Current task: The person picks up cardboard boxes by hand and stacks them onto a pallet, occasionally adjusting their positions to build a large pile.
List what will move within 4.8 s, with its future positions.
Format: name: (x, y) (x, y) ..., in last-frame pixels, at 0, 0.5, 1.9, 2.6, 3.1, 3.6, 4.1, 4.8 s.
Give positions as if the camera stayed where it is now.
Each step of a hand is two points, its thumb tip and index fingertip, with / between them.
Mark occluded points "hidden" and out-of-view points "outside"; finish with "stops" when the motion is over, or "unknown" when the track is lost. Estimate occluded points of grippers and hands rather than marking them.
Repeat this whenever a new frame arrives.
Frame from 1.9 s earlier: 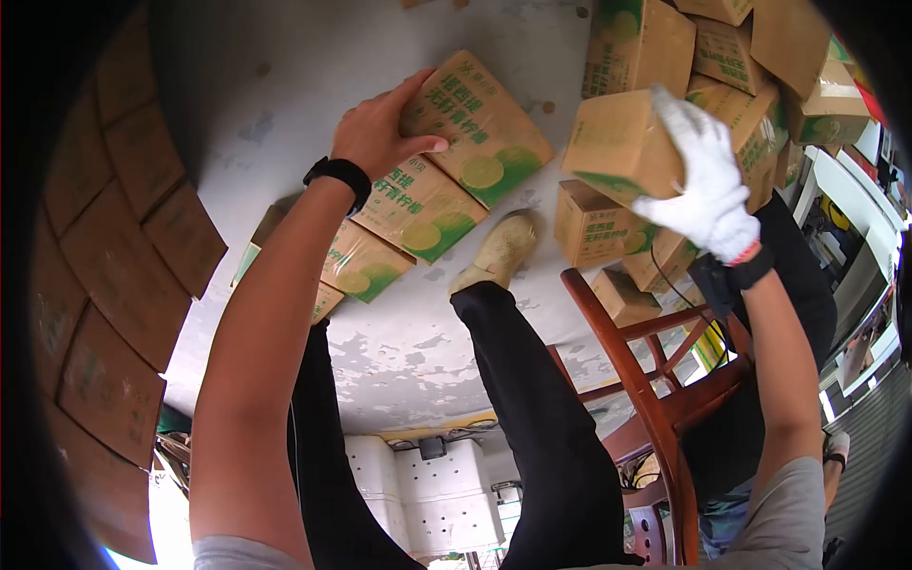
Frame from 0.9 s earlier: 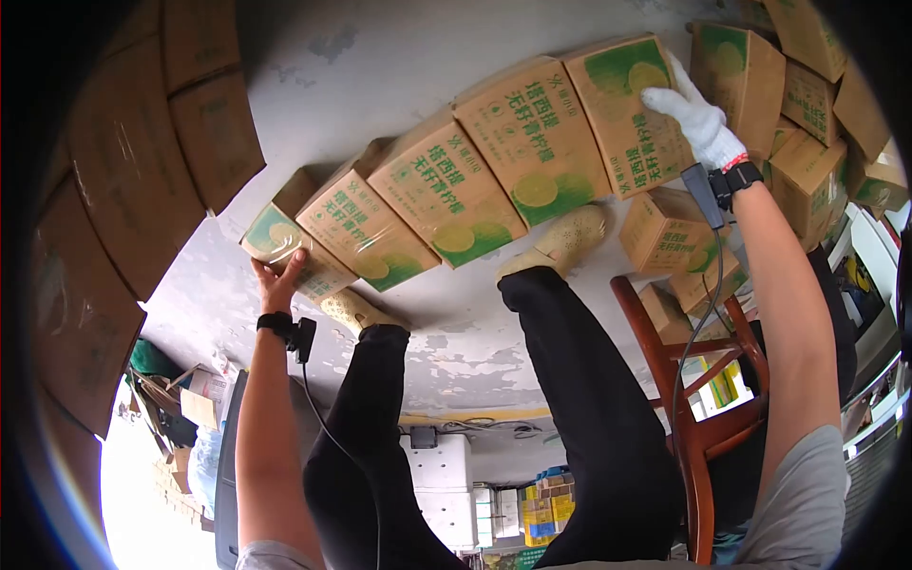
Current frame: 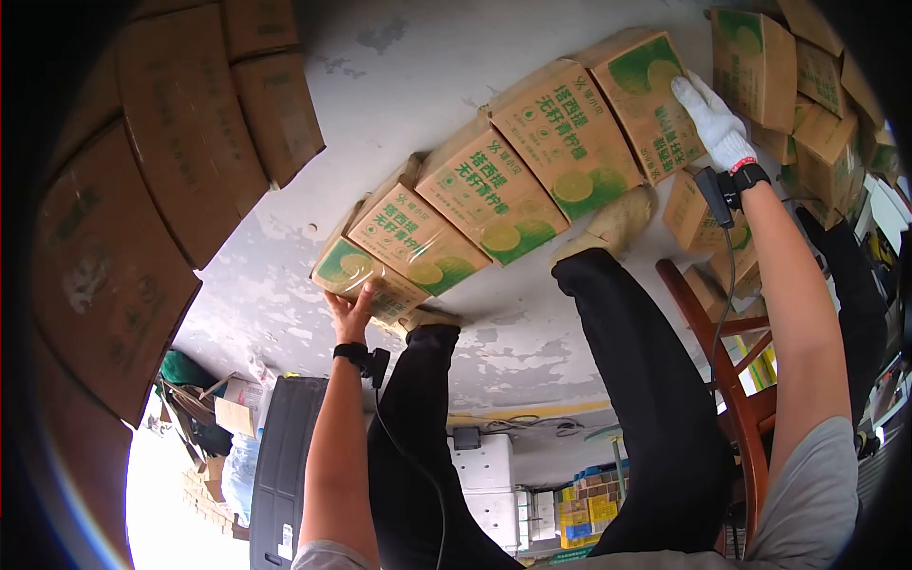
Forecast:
cardboard box with green lime print: (365, 279) (368, 281) (324, 284) (361, 264) (357, 259) (265, 430) hidden hidden
cardboard box with green lime print: (418, 239) (416, 241) (383, 248) (407, 216) (406, 216) (318, 426) hidden hidden
cardboard box with green lime print: (492, 192) (486, 194) (486, 195) (472, 161) (474, 160) (475, 356) hidden hidden
cardboard box with green lime print: (566, 140) (558, 142) (587, 163) (564, 126) (562, 123) (678, 260) hidden hidden
cardboard box with green lime print: (651, 104) (655, 107) (709, 128) (670, 89) (676, 89) (817, 201) hidden hidden
left hand: (361, 284)/(339, 273) (339, 276)/(358, 264) (308, 257)/(340, 240) (339, 260)/(361, 258) (322, 257)/(337, 246) (307, 422)/(295, 397) outside unknown
right hand: (677, 84)/(683, 76) (677, 82)/(672, 51) (698, 74)/(683, 69) (710, 83)/(700, 80) (701, 63)/(683, 60) (815, 228)/(799, 204) unknown

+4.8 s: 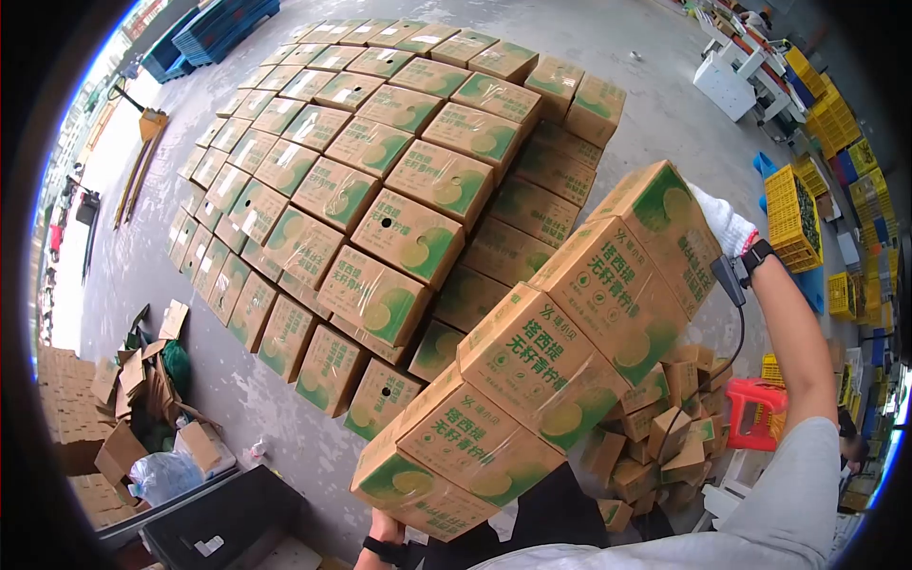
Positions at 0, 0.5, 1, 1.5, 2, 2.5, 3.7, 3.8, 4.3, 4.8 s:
cardboard box with green lime print: (416, 489) (473, 322) (463, 354) (477, 348) stops
cardboard box with green lime print: (477, 439) (500, 286) (500, 294) (509, 284) stops
cardboard box with green lime print: (542, 368) (525, 247) (527, 232) (533, 225) stops
cardboard box with green lime print: (610, 296) (556, 187) (548, 218) (557, 183) (565, 177) (560, 179) stops
cardboard box with green lime print: (663, 235) (582, 153) (579, 131) (603, 136) (603, 136) (583, 133) stops
left hand: (384, 478)/(397, 469) (427, 382)/(446, 386) (439, 361)/(453, 376) (458, 350)/(465, 367) (449, 353)/(455, 368) (565, 153)/(542, 131) (422, 397)/(381, 409) (444, 386)/(410, 395) (449, 343)/(409, 346) (444, 344)/(425, 342)
right hand: (685, 208)/(675, 180) (578, 103)/(582, 119) (612, 174)/(630, 169) (593, 181)/(607, 188) (600, 178)/(623, 177) (601, 157)/(614, 167) (572, 332)/(565, 332) (548, 343)/(548, 338) (521, 319)/(528, 324) (518, 321)/(542, 317)

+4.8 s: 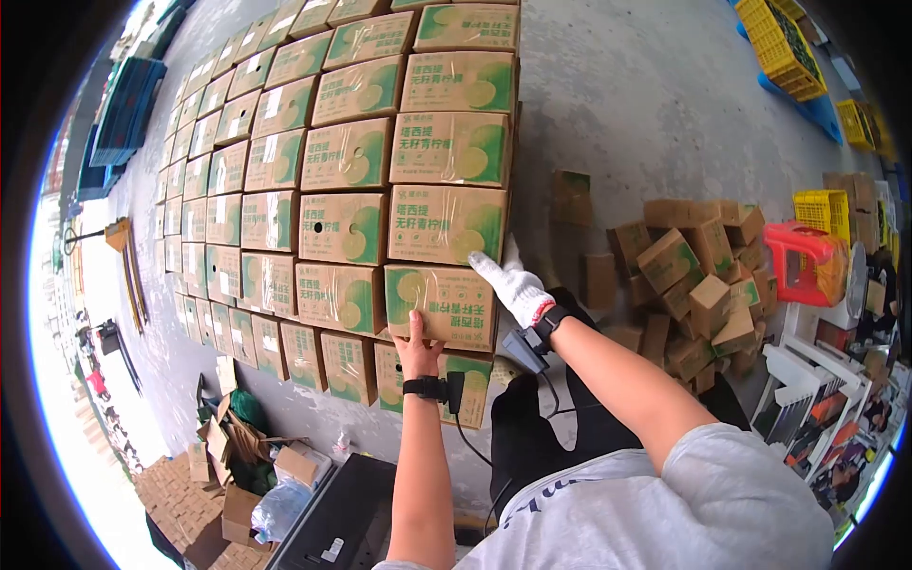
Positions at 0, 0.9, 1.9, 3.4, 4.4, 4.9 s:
cardboard box with green lime print: hidden (618, 342) (618, 342) (573, 365) (541, 355) (553, 360)
cardboard box with green lime print: hidden hidden (650, 407) (625, 396) (616, 367) (609, 370)
cardboard box with green lime print: hidden (671, 393) (671, 393) (671, 393) (671, 393) (647, 402)
left hand: (413, 313)/(404, 311) (417, 372)/(411, 364) (606, 400)/(617, 368) (571, 373)/(563, 355) (530, 353)/(521, 351) (547, 363)/(530, 349)
right hand: (472, 264)/(507, 240) (642, 426)/(631, 431) (658, 396)/(672, 391) (624, 393)/(637, 394) (607, 376)/(635, 363) (644, 397)/(664, 383)

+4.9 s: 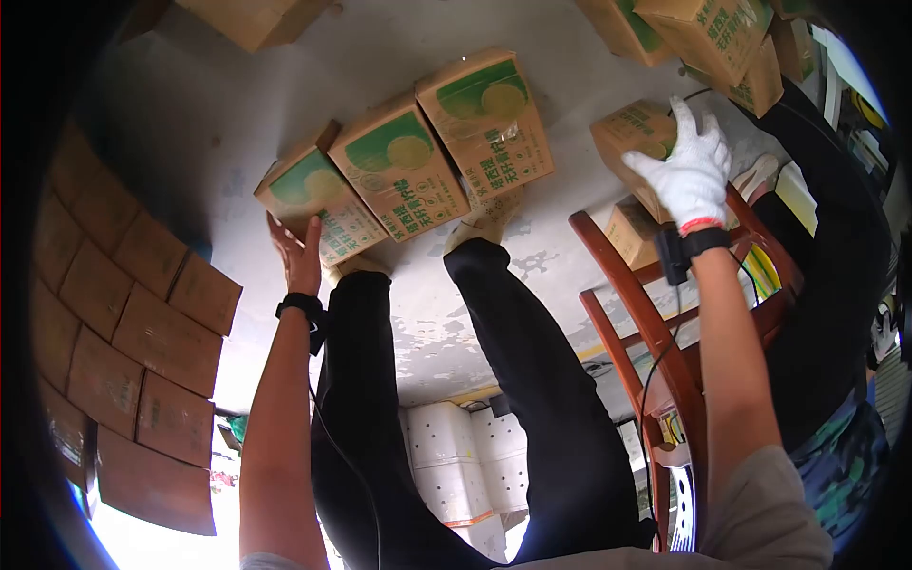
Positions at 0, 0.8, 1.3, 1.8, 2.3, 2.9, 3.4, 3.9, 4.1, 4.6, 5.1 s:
cardboard box with green lime print: (319, 202) (280, 204) (280, 204) (305, 216) (305, 214) (316, 332) outside outside (188, 553) (147, 506) (156, 513)
cardboard box with green lime print: (399, 168) (399, 168) (399, 168) (399, 168) (373, 185) (376, 290) outside outside outside (148, 524) (150, 538)
cardboard box with green lime print: (486, 125) (472, 135) (454, 128) (454, 128) (468, 125) (504, 173) outside outside (173, 558) (136, 501) (136, 501)
cardboard box with green lime print: (644, 150) (588, 112) (533, 84) (558, 86) (567, 79) (612, 89) outside outside outside (120, 518) (120, 518)
left hand: (317, 216)/(279, 212) (450, 158)/(435, 74) (390, 169)/(345, 111) (325, 223)/(282, 223) (268, 228)/(288, 215) (296, 356)/(308, 332) outside outside (190, 563)/(185, 541) (146, 511)/(149, 492) (159, 517)/(153, 490)
right hand: (634, 157)/(673, 101) (629, 152)/(632, 100) (510, 126)/(541, 71) (568, 86)/(584, 22) (596, 25)/(608, 36) (648, 64)/(626, 51) unknown

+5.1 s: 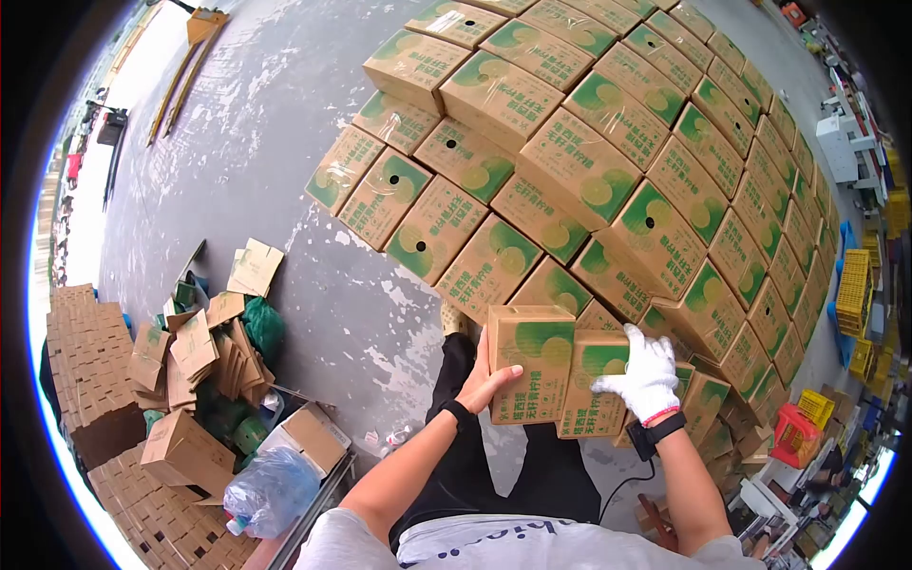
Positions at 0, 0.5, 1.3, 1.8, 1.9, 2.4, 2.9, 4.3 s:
cardboard box with green lime print: (530, 365) (482, 330) (322, 176) (335, 171) stops
cardboard box with green lime print: (597, 385) (558, 311) (348, 105) (362, 107) (359, 107) (369, 106) stops
left hand: (517, 367)/(486, 326) (476, 347)/(440, 320) (298, 183)/(309, 193) (312, 181)/(320, 190) (312, 181)/(324, 191) (309, 174)/(320, 187) (316, 374)/(328, 376) (211, 231)/(224, 232)
right hand: (599, 387)/(634, 326) (551, 372)/(590, 286) (336, 130)/(338, 73) (350, 128)/(345, 89) (351, 128)/(344, 89) (373, 138)/(394, 94) (480, 390)/(485, 366) (368, 387)/(392, 381)

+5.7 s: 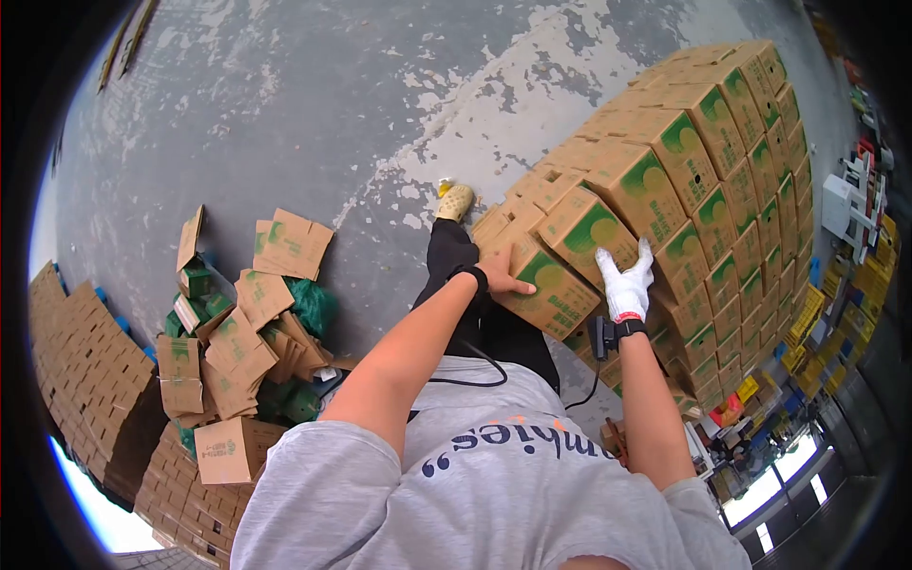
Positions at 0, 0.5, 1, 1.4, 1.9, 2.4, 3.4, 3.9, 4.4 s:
cardboard box with green lime print: (657, 402) (657, 402) (657, 402) (657, 402) (657, 402) (657, 402) (642, 405) (606, 418) (591, 348)
cardboard box with green lime print: (677, 414) (677, 414) (677, 414) (677, 414) (677, 414) (677, 414) (675, 411) (653, 393) (637, 313)
left hand: (537, 290)/(509, 242) (565, 244)/(548, 212) (555, 264)/(545, 220) (617, 218)/(595, 169) (620, 193)/(612, 163) (647, 209)/(641, 184) (683, 410)/(684, 390) (636, 397)/(634, 375) (612, 325)/(597, 300)
right hand: (603, 255)/(650, 243) (605, 274)/(643, 255) (603, 289)/(601, 290) (652, 275)/(667, 272) (646, 265)/(665, 264) (648, 403)/(656, 404) (662, 428)/(657, 416) (659, 410)/(657, 393) (657, 334)/(655, 314)

